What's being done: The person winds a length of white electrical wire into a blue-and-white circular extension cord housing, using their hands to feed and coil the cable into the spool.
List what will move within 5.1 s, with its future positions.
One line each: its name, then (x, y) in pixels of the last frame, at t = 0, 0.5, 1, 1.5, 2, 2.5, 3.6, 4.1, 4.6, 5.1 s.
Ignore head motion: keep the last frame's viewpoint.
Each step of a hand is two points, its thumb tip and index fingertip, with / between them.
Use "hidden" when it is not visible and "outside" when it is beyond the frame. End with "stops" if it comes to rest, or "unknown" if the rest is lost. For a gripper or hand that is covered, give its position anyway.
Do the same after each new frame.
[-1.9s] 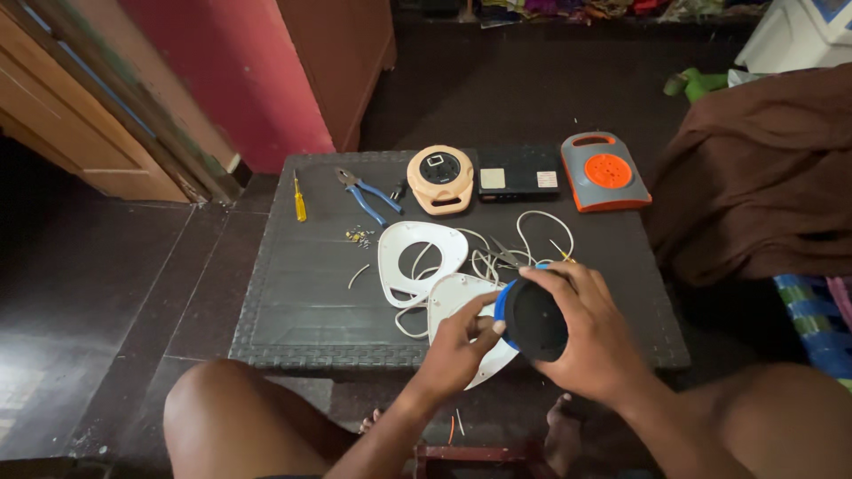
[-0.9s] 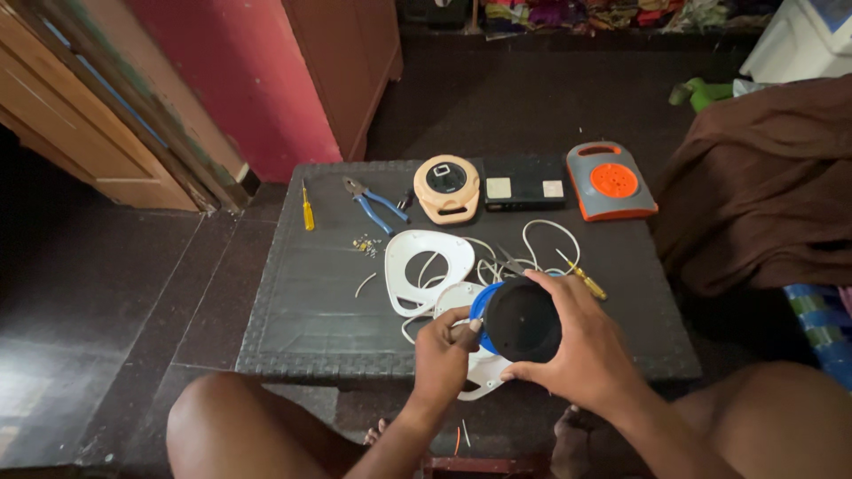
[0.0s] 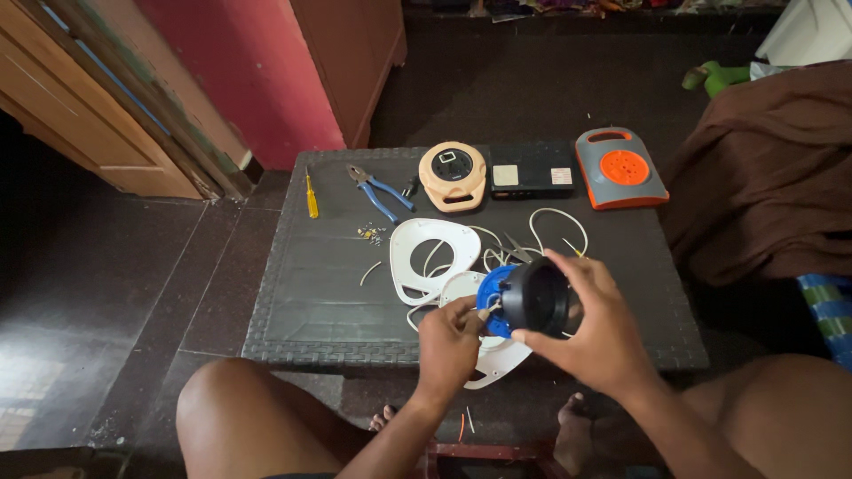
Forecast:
blue and black socket spool: (524, 298) (519, 317) (517, 317) (518, 318) (515, 320) (517, 319) (534, 309) (535, 305) (515, 323) (513, 324)
left hand: (486, 312)/(489, 301) (484, 314)/(487, 298) (484, 314)/(490, 302) (483, 312)/(494, 304) (483, 317)/(494, 308) (483, 311)/(500, 299) (517, 342)/(497, 304) (502, 322)/(488, 286) stops
right hand: (521, 339)/(550, 252) (518, 369)/(511, 276) (521, 371)/(504, 274) (521, 371)/(505, 271) (524, 370)/(498, 276) (528, 370)/(503, 275) (549, 284)/(535, 290) (540, 286)/(531, 279) (512, 317)/(512, 297) (509, 320)/(513, 293)

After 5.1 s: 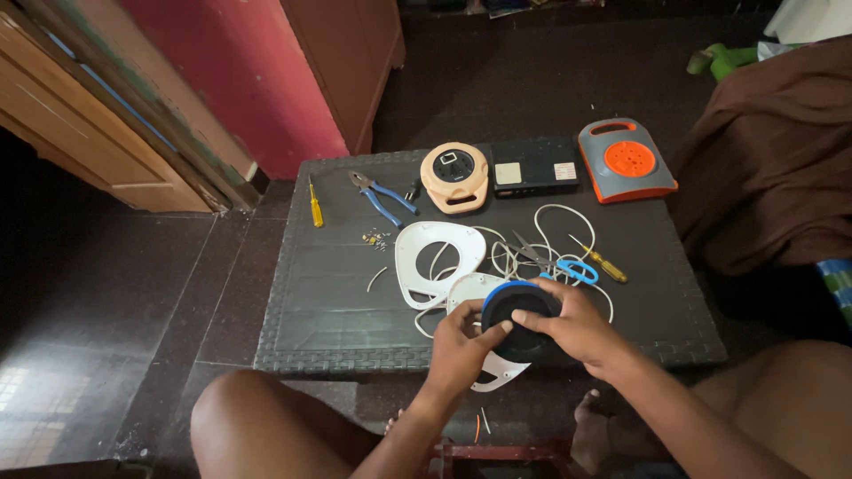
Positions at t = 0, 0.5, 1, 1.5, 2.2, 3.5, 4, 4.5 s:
blue and black socket spool: (520, 321) (527, 316) (522, 322) (518, 315) (465, 298) (430, 274) (405, 261) (397, 256)
white housing back shell: (482, 322) (482, 322) (482, 322) (482, 322) (482, 322) (556, 271) (549, 254) (494, 325)
left hand: (507, 321)/(501, 307) (476, 303)/(503, 292) (487, 317)/(505, 302) (500, 316)/(499, 300) (456, 293)/(454, 289) (418, 286)/(437, 285) (418, 277)/(404, 272) (388, 262)/(393, 260)
right hand: (516, 317)/(520, 289) (532, 295)/(520, 276) (528, 296)/(518, 282) (518, 314)/(521, 271) (527, 305)/(530, 288) (623, 276)/(610, 265) (608, 287)/(596, 269) (521, 343)/(499, 328)

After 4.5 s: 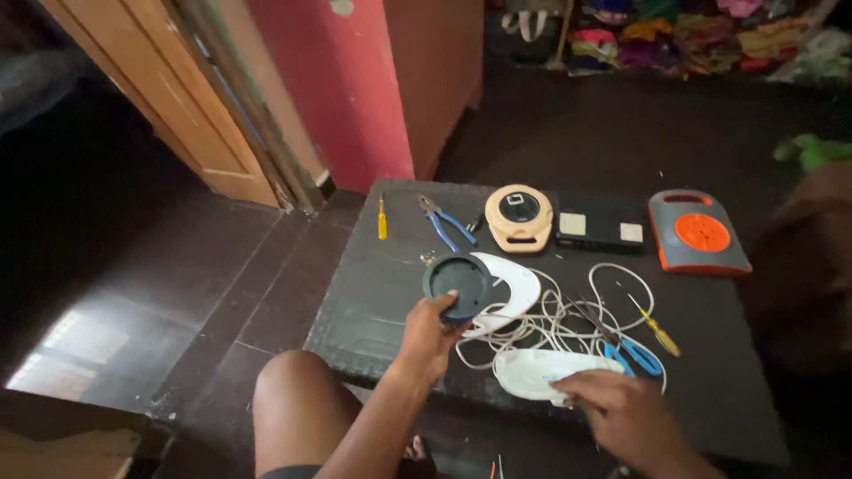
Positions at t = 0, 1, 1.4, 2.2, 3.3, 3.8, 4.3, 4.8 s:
blue and black socket spool: (457, 287) (497, 327) (509, 338) (454, 315) (490, 336) (487, 327) (460, 326) (454, 323)
white housing back shell: (552, 374) (551, 361) (551, 361) (551, 361) (551, 361) (568, 371) (593, 352) (583, 351)
white housing shell with round hole: (501, 290) (501, 290) (501, 290) (501, 290) (556, 278) (521, 277) stops
amber-handled screwdriver: (658, 331) (658, 331) (645, 320) (612, 340) (569, 330) (535, 409) (558, 393) (513, 370)
left hand: (447, 292)/(451, 290) (488, 331)/(490, 325) (505, 345)/(504, 331) (449, 318)/(446, 313) (481, 334)/(464, 327) (470, 328)/(476, 327) (450, 332)/(441, 321) (445, 335)/(434, 323)
right hand: (571, 399)/(551, 379) (637, 335)/(631, 326) (654, 344)/(661, 331) (606, 347)/(618, 346) (571, 331)/(578, 334) (526, 417)/(543, 404) (552, 397)/(569, 389) (523, 388)/(521, 372)

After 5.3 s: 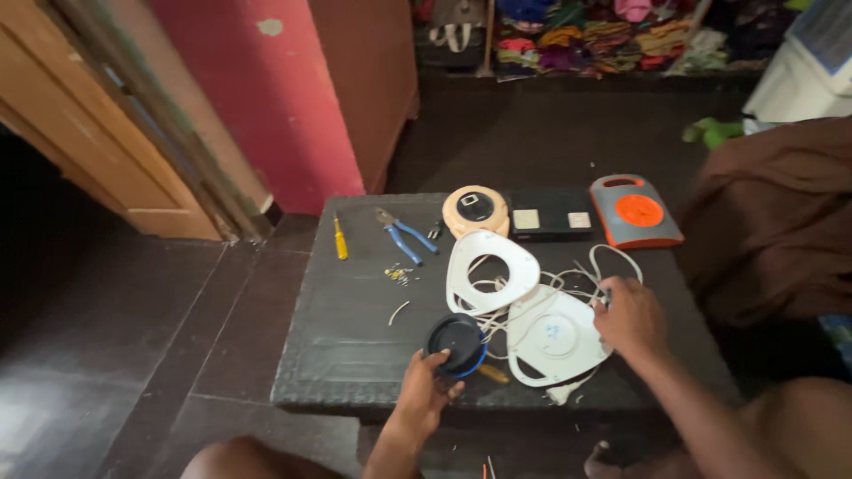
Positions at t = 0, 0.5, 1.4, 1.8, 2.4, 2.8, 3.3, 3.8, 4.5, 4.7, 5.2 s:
blue and black socket spool: (457, 345) (473, 355) (536, 345) (563, 340) (489, 324) (515, 287) (558, 316) (547, 327) (518, 328) (483, 329) (492, 342)
blue-handled scissors: (603, 295) (632, 292) (533, 337) (352, 343) stops
amber-handled screwdriver: (491, 371) (491, 371) hidden hidden hidden (453, 348) (425, 312) (364, 300) (384, 311) stops
left hand: (444, 354)/(441, 346) (460, 364)/(458, 355) (570, 335)/(562, 325) (539, 334)/(538, 330) (453, 311)/(476, 334) (463, 359)/(457, 339) (447, 334)/(449, 329) (384, 323)/(387, 314) (509, 347)/(508, 315) (476, 344)/(471, 314) (487, 352)/(480, 321)
right hand: (592, 307)/(603, 288) (623, 299)/(616, 287) (546, 324)/(538, 309) (477, 321)/(482, 296) (502, 346)/(500, 293) (517, 311)/(530, 274) (561, 335)/(568, 299) (553, 347)/(558, 309) (532, 356)/(540, 302) (580, 380)/(607, 322) (551, 370)/(585, 327)

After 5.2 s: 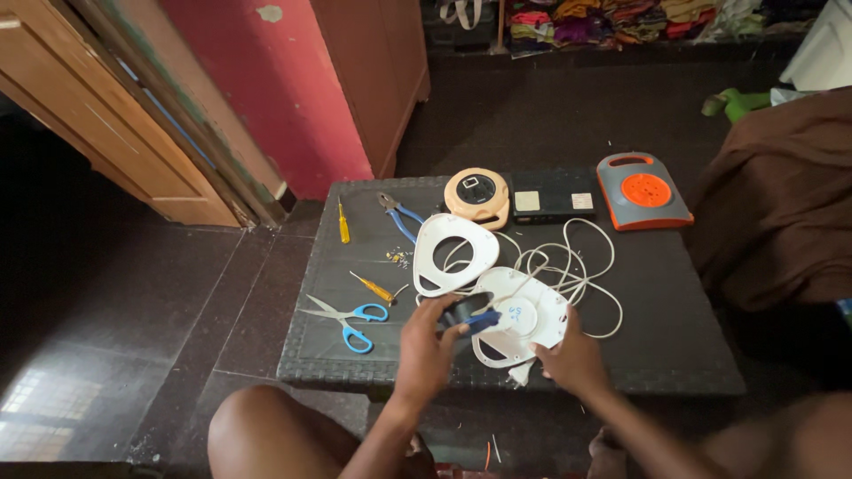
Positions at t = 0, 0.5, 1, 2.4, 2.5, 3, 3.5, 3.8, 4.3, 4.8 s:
blue and black socket spool: (469, 317) (496, 318) (494, 305) (650, 224) (684, 217) (609, 279) (605, 278) (622, 275) (629, 261) (635, 261)
white housing back shell: (518, 317) (506, 319) (506, 319) (525, 321) (526, 325) (532, 344) (518, 341) (545, 338) (610, 340) (512, 282)
white electrical cord with plug: (559, 273) (546, 264) (549, 261) (581, 282) (584, 287) (572, 308) (555, 299) (589, 306) (561, 272) (591, 290)
left hand: (464, 326)/(458, 296) (479, 324)/(476, 295) (461, 306)/(471, 293) (484, 374)/(485, 346) (487, 380)/(484, 347) (473, 364)/(465, 340) (503, 358)/(432, 308) (512, 353)/(482, 319) (562, 331)/(549, 314) (470, 295)/(463, 282)
right hand: (533, 346)/(570, 305) (521, 312)/(530, 294) (523, 302)/(517, 285) (675, 233)/(678, 203) (715, 224)/(720, 191) (632, 262)/(622, 243) (635, 274)/(623, 268) (654, 269)/(636, 260) (661, 258)/(654, 255) (666, 251)/(652, 243)

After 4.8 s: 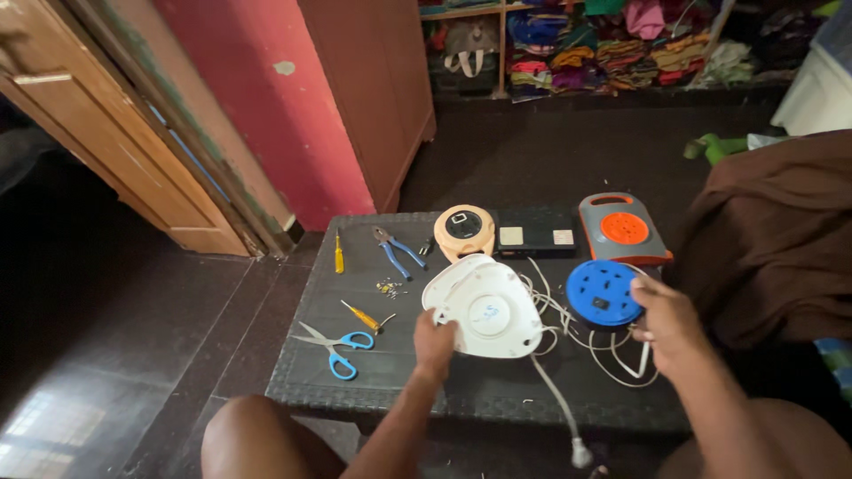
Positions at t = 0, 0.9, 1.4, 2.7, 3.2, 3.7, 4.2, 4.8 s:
blue and black socket spool: (606, 293) (594, 299) (590, 307) (583, 307) (528, 342) (493, 337) (490, 343) (483, 344)
white housing back shell: (487, 310) (481, 301) (425, 340) (435, 328) (419, 321) stops
white electrical cord with plug: (559, 319) (550, 314) (514, 312) (513, 313) (502, 301) (502, 295) (507, 302) (529, 356)
left hand: (453, 323)/(448, 311) (448, 306)/(449, 285) (390, 353)/(392, 326) (395, 321)/(389, 298) (496, 357)/(463, 307) (472, 350)/(474, 337) (490, 355)/(478, 331) (467, 345)/(457, 336)
right hand: (633, 284)/(621, 276) (619, 288)/(611, 282) (616, 298)/(605, 293) (610, 299)/(599, 291) (541, 323)/(530, 304) (518, 349)/(507, 330) (502, 357)/(497, 334) (514, 339)/(501, 328)

